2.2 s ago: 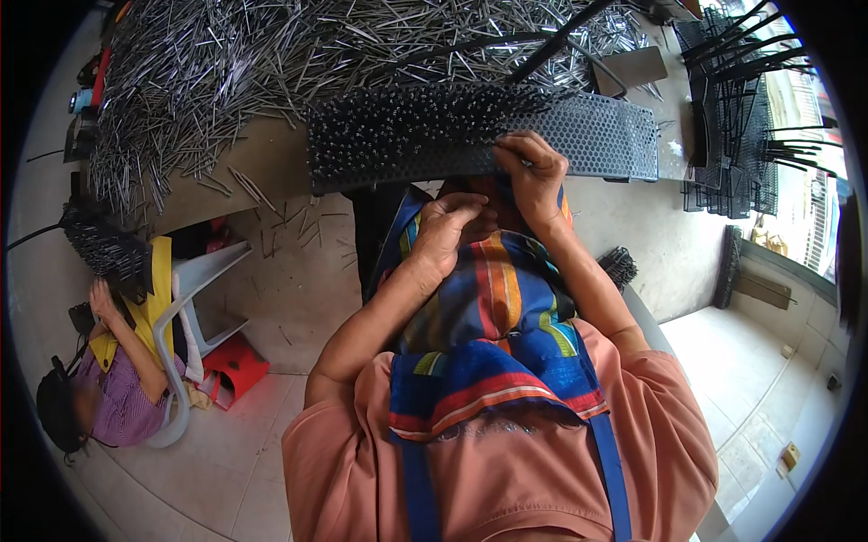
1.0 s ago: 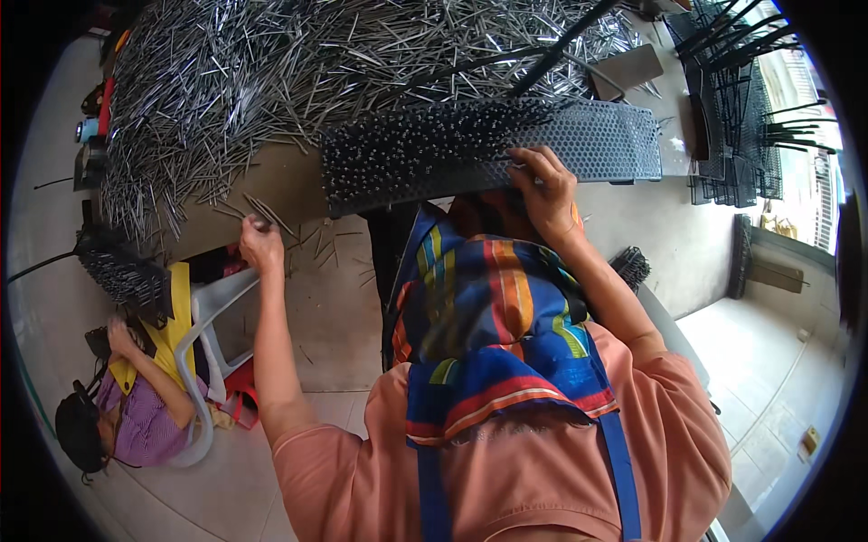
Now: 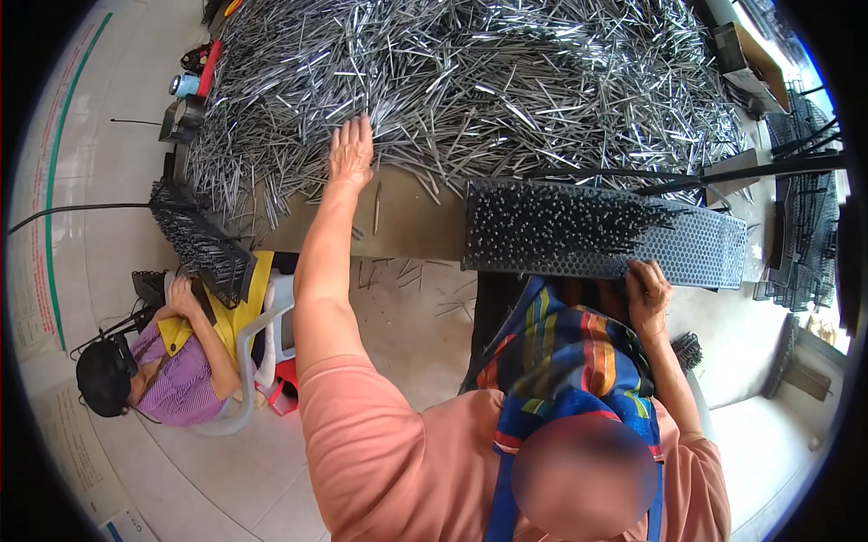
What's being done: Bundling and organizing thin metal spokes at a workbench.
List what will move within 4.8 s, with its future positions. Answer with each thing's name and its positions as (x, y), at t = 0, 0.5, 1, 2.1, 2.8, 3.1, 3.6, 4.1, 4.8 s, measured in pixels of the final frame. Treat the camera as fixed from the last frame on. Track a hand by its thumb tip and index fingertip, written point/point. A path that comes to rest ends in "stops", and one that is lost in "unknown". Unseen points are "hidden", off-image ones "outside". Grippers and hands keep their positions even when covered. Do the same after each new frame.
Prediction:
bundle of thin metal spokes: hidden hidden hidden (383, 128) (397, 70) (530, 52) (534, 86) (565, 147) (631, 271)
left hand: (362, 158)/(365, 115) (366, 157)/(371, 112) (374, 163)/(383, 129) (369, 162)/(381, 136) (408, 50)/(405, 46) (553, 45)/(520, 18) (547, 65)/(545, 58) (581, 141)/(582, 125) (646, 291)/(647, 274)
right hand: (632, 275)/(633, 264) (626, 274)/(628, 263) (628, 271)/(628, 262) (624, 270)/(625, 263) (614, 244)/(621, 230) (601, 79)/(576, 77) (582, 80)/(558, 88) (579, 63)/(580, 68) (667, 208)/(635, 183)

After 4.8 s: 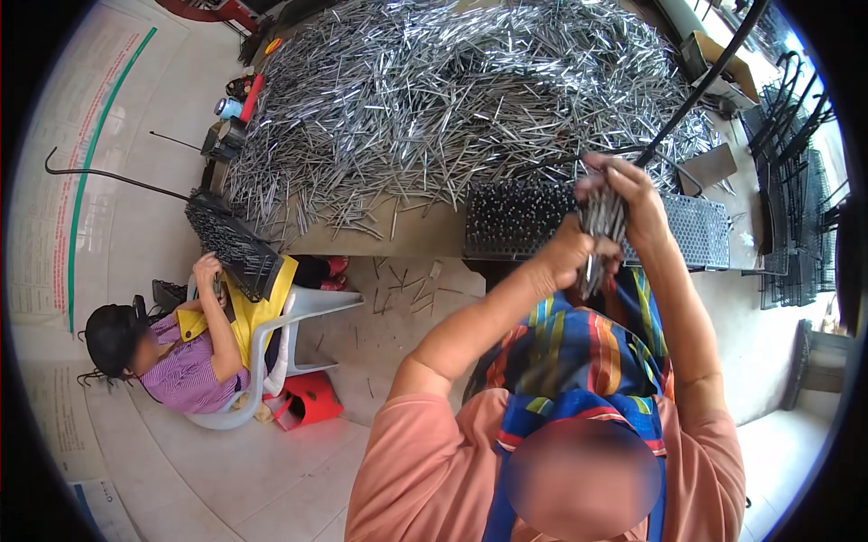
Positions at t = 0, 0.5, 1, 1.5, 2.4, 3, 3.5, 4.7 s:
bundle of thin metal spokes: (599, 230) (653, 281) (618, 318) (574, 298) (550, 294) (546, 293) (542, 292) (541, 284)
left hand: (617, 248)/(618, 236) (668, 294)/(672, 285) (627, 341)/(633, 323) (591, 313)/(592, 294) (568, 304)/(566, 294) (563, 305)/(563, 288) (562, 303)/(561, 288) (564, 291)/(560, 281)
right hand: (614, 168)/(589, 158) (724, 175)/(715, 159) (637, 294)/(611, 277) (598, 282)/(597, 282) (583, 239)/(582, 231) (564, 239)/(563, 229) (560, 234)/(555, 218) (588, 237)/(589, 237)

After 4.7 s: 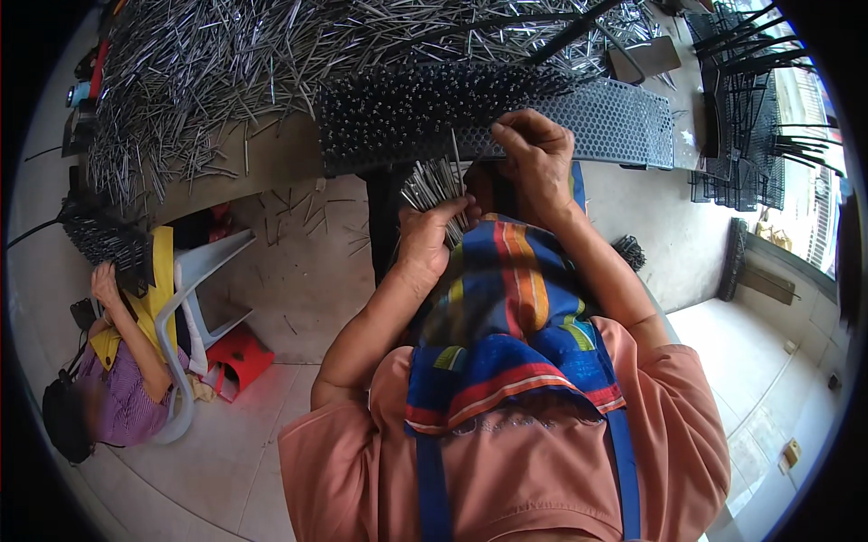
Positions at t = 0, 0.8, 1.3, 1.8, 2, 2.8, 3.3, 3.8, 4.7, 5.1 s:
bundle of thin metal spokes: (437, 194) (440, 201) (436, 197) (441, 188) (448, 187) (443, 193) (449, 192) (450, 193) (459, 191) (458, 191)
left hand: (467, 200)/(461, 186) (464, 211)/(465, 208) (465, 207)/(462, 198) (471, 198)/(466, 183) (479, 196)/(474, 187) (475, 196)/(470, 182) (474, 199)/(472, 189) (480, 200)/(475, 188) (486, 202)/(485, 194) (486, 201)/(485, 192)
right hand: (495, 130)/(496, 130) (478, 119)/(478, 109) (476, 131)/(455, 101) (497, 130)/(498, 127) (501, 115)/(503, 112) (485, 165)/(487, 165) (501, 126)/(505, 117) (492, 128)/(495, 119) (529, 116)/(533, 112) (512, 126)/(513, 117)

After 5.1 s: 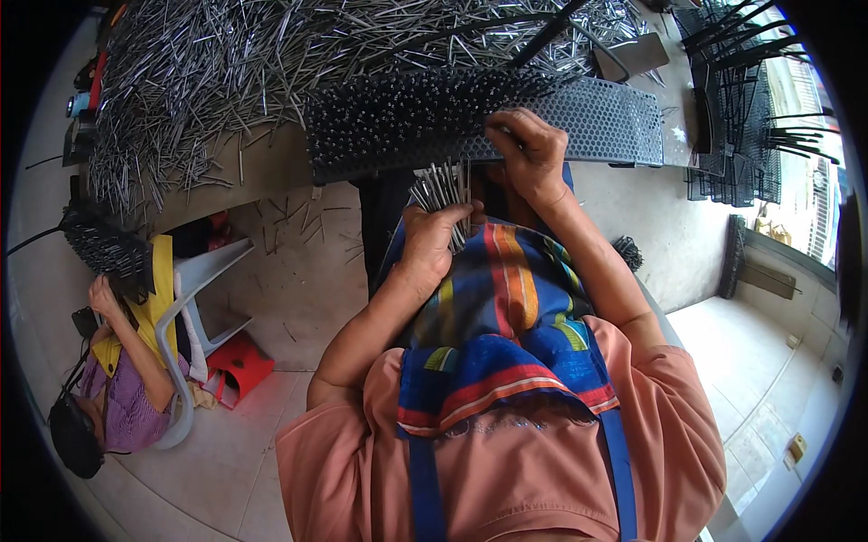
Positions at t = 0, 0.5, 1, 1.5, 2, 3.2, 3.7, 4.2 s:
bundle of thin metal spokes: (443, 195) (446, 199) (404, 211) (406, 210) (407, 208) (423, 215) (423, 204) (420, 205)
left hand: (472, 205)/(470, 196) (473, 210)/(474, 189) (429, 211)/(425, 200) (434, 214)/(429, 199) (434, 213)/(429, 199) (451, 224)/(452, 217) (450, 214)/(448, 197) (451, 214)/(448, 196)
right hand: (494, 129)/(494, 120) (479, 172)/(485, 163) (436, 136)/(437, 127) (428, 149)/(423, 138) (416, 150)/(413, 141) (452, 137)/(453, 128) (446, 141)/(446, 131) (450, 158)/(452, 153)

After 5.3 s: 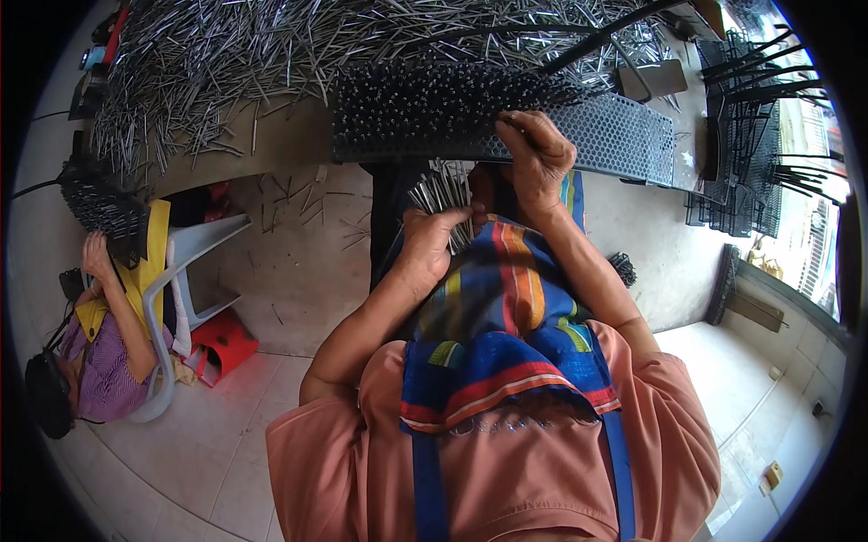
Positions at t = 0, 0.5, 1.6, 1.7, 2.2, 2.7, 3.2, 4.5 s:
bundle of thin metal spokes: (445, 195) (449, 193) (451, 196) (452, 195) (447, 197) (459, 205) (461, 199) (477, 206)
left hand: (468, 210)/(468, 193) (474, 208)/(474, 189) (474, 213)/(474, 193) (477, 213)/(477, 191) (475, 207)/(476, 193) (479, 219)/(482, 201) (482, 210)/(485, 196) (484, 209)/(485, 209)
right hand: (502, 130)/(504, 120) (487, 137)/(487, 126) (487, 139)/(489, 130) (484, 140)/(487, 130) (519, 150)/(520, 150) (519, 138)/(521, 131) (501, 135)/(500, 123) (502, 197)/(504, 200)

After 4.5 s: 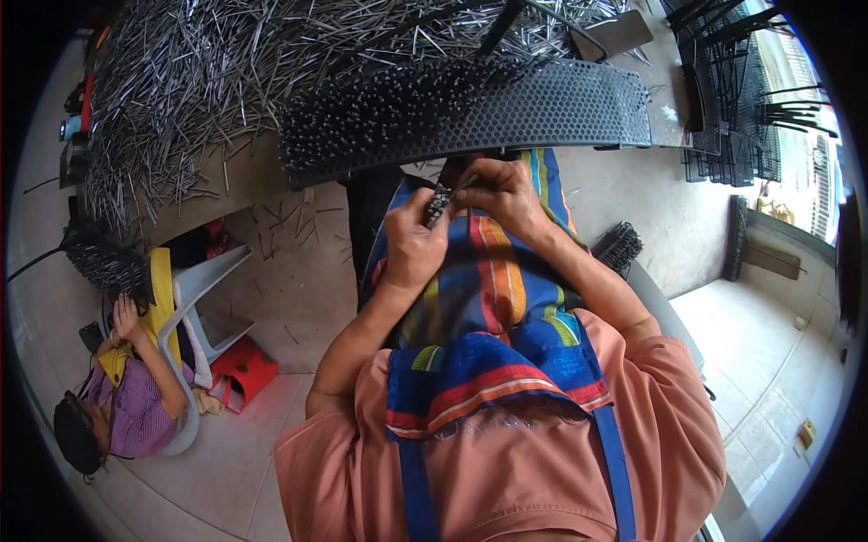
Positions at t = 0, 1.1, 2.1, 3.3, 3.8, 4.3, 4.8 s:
bundle of thin metal spokes: (438, 205) (416, 216) (431, 197) (435, 193) (423, 199) (428, 208) (429, 208)
left hand: (445, 206)/(447, 206) (438, 220)/(440, 202) (454, 205)/(456, 195) (458, 202)/(459, 186) (449, 200)/(451, 189) (450, 217)/(453, 208) (451, 218)/(452, 210)
right hand: (458, 192)/(462, 194) (499, 136)/(498, 131) (468, 124)/(472, 115) (462, 126)/(457, 102) (490, 135)/(488, 136) (480, 124)/(475, 117) (474, 132)/(470, 121)

